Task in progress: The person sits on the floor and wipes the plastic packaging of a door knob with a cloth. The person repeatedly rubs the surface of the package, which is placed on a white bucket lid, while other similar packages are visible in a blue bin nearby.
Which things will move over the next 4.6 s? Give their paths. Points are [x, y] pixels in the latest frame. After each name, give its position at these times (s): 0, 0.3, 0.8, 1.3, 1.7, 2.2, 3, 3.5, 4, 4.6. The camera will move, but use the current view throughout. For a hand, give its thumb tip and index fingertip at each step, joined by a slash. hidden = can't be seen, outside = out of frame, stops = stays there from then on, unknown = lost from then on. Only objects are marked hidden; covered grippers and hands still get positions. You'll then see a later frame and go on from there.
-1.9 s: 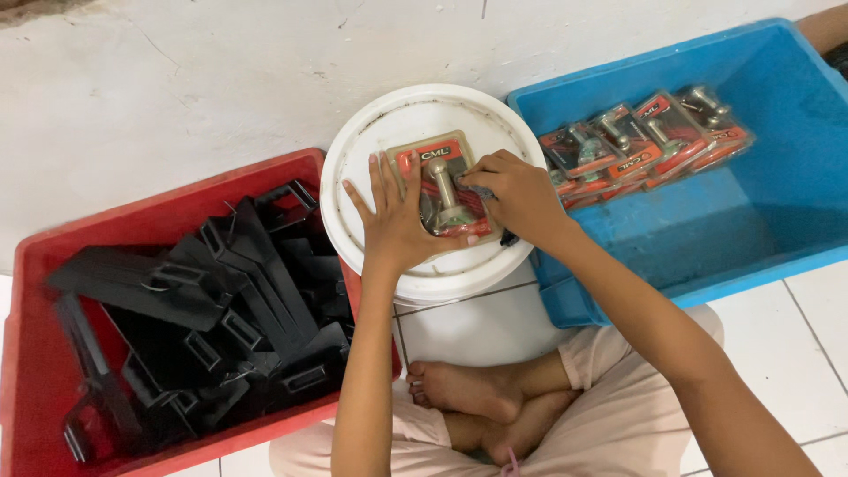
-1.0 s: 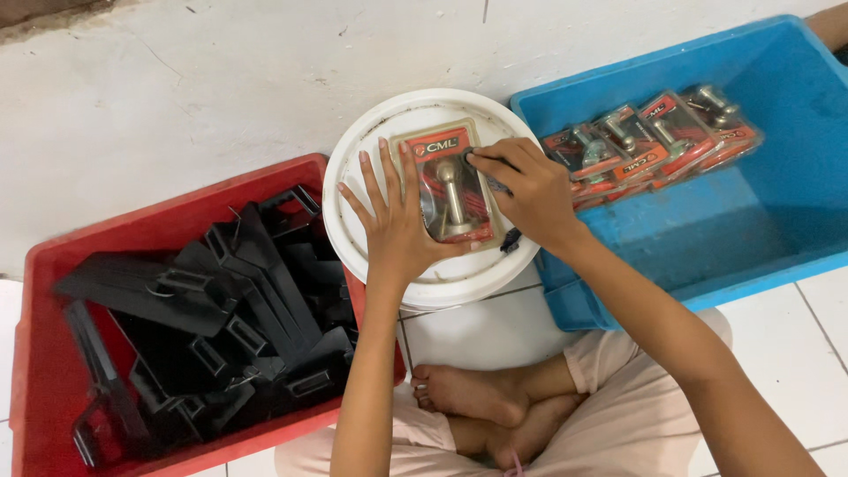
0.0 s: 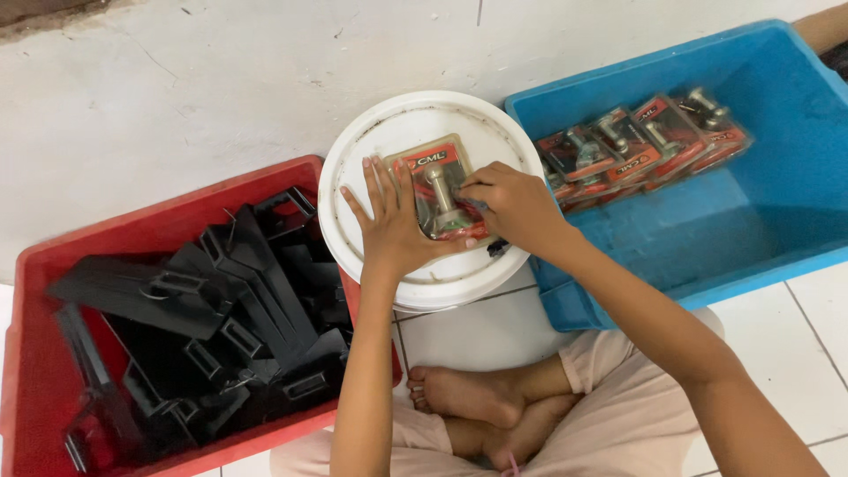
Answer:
dark cloth: [481, 208] [484, 204] [483, 210] [480, 206] [480, 191] [476, 184] [476, 188] [492, 216] [477, 189] [468, 169]
right hand: [491, 203]/[469, 200] [490, 198]/[470, 196] [497, 208]/[472, 203] [492, 203]/[474, 199] [481, 179]/[462, 171] [482, 187]/[464, 172] [473, 189]/[468, 185] [484, 214]/[477, 213] [471, 198]/[465, 180] [458, 160]/[449, 154]

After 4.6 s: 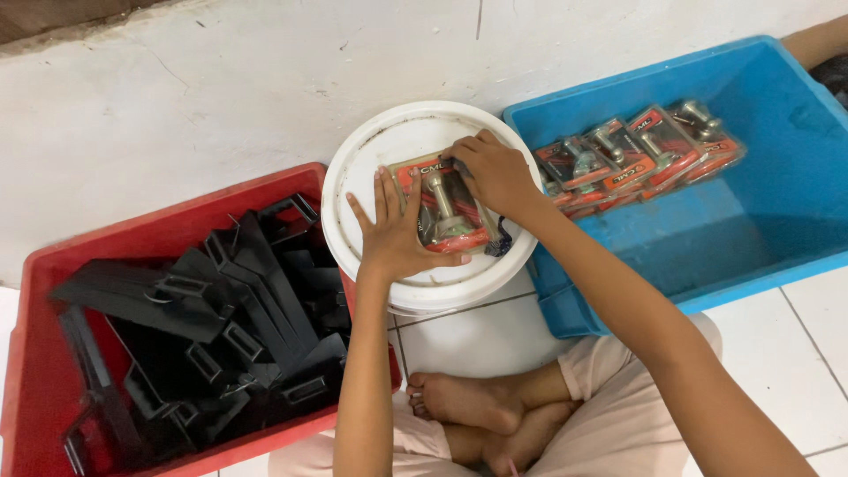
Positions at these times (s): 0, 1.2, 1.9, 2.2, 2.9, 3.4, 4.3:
dark cloth: [468, 176] [472, 185] [469, 169] [466, 174] [483, 214] [482, 197] [471, 203]
right hand: [458, 168]/[450, 162] [471, 176]/[459, 175] [466, 162]/[454, 165] [467, 171]/[452, 167] [486, 214]/[463, 205] [458, 195]/[450, 183] [481, 210]/[460, 194]

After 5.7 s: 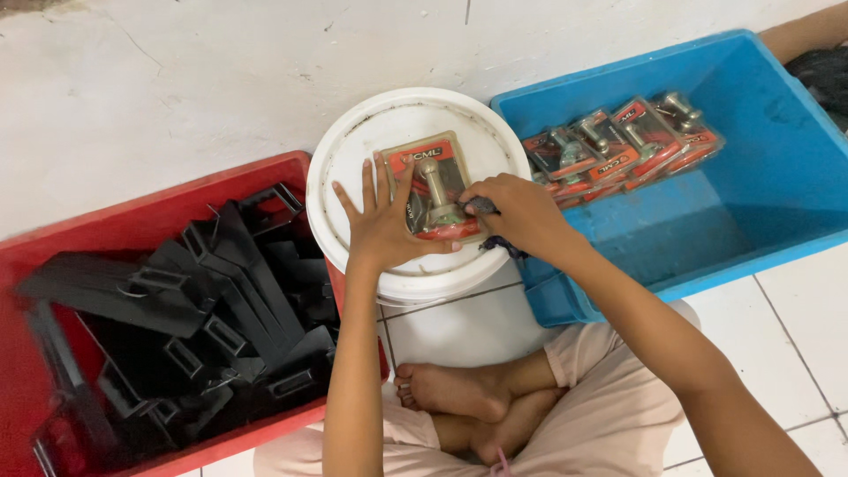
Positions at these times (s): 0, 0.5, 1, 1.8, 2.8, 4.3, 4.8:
dark cloth: [482, 209] [485, 221] [482, 183] [460, 159] [470, 178] [474, 185] [481, 207]
right hand: [476, 211]/[469, 203] [492, 209]/[467, 205] [477, 160]/[456, 163] [461, 147]/[444, 147] [472, 173]/[450, 163] [470, 189]/[456, 176] [473, 213]/[462, 200]

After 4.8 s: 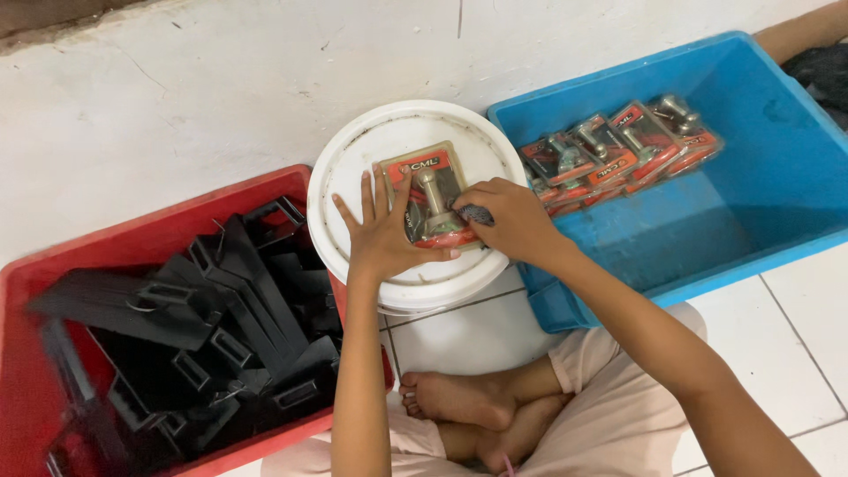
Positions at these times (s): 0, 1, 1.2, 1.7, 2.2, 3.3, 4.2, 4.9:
dark cloth: [478, 215] [472, 196] [472, 196] [471, 195] [472, 199] [482, 196] [470, 178] [466, 170]
right hand: [471, 221]/[459, 208] [465, 189]/[454, 183] [464, 186]/[453, 181] [467, 190]/[455, 184] [463, 192]/[451, 186] [462, 204]/[456, 203] [459, 185]/[443, 180] [456, 169]/[440, 165]

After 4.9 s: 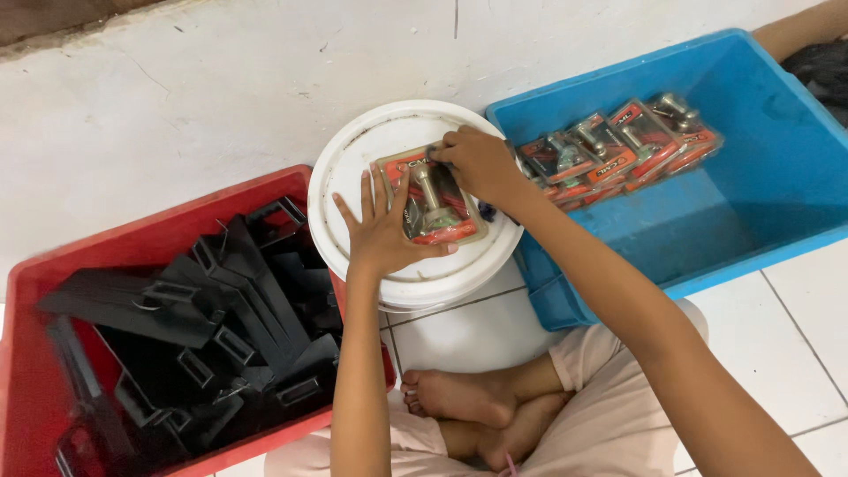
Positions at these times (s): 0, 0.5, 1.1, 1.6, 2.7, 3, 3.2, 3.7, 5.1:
dark cloth: [464, 170] [471, 191] [481, 202] [463, 168] [474, 169] [474, 161] [492, 174] [488, 200] [473, 195]
right hand: [454, 168]/[438, 164] [462, 201]/[449, 192] [469, 195]/[455, 193] [443, 165]/[435, 163] [450, 169]/[436, 169] [437, 169]/[429, 168] [443, 179]/[430, 171] [472, 214]/[451, 206] [470, 201]/[455, 194]

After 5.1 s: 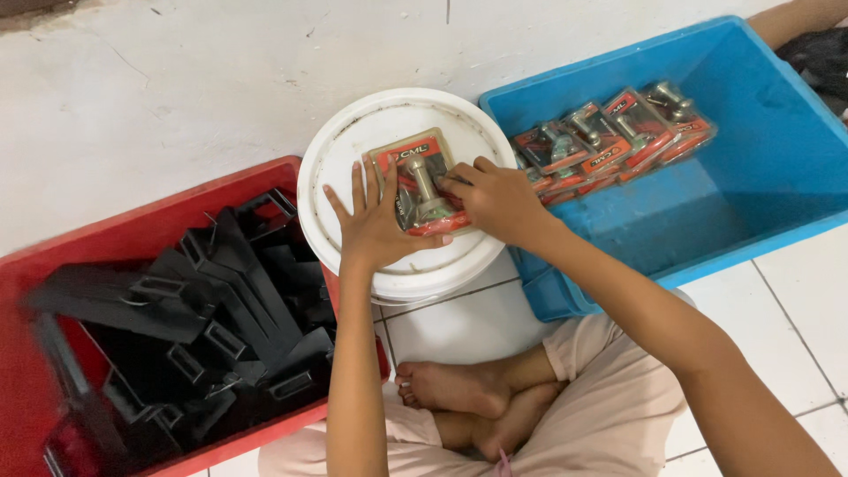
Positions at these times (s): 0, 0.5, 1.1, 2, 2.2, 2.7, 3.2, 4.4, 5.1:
dark cloth: [466, 186] [443, 147] [464, 188] [463, 184] [457, 164] [461, 186] [459, 187] [464, 182] [462, 193]
right hand: [464, 192]/[448, 185] [446, 161]/[426, 155] [469, 202]/[448, 195] [468, 194]/[445, 191] [462, 177]/[436, 173] [458, 197]/[448, 193] [461, 199]/[445, 194] [474, 195]/[450, 194] [462, 211]/[443, 195]

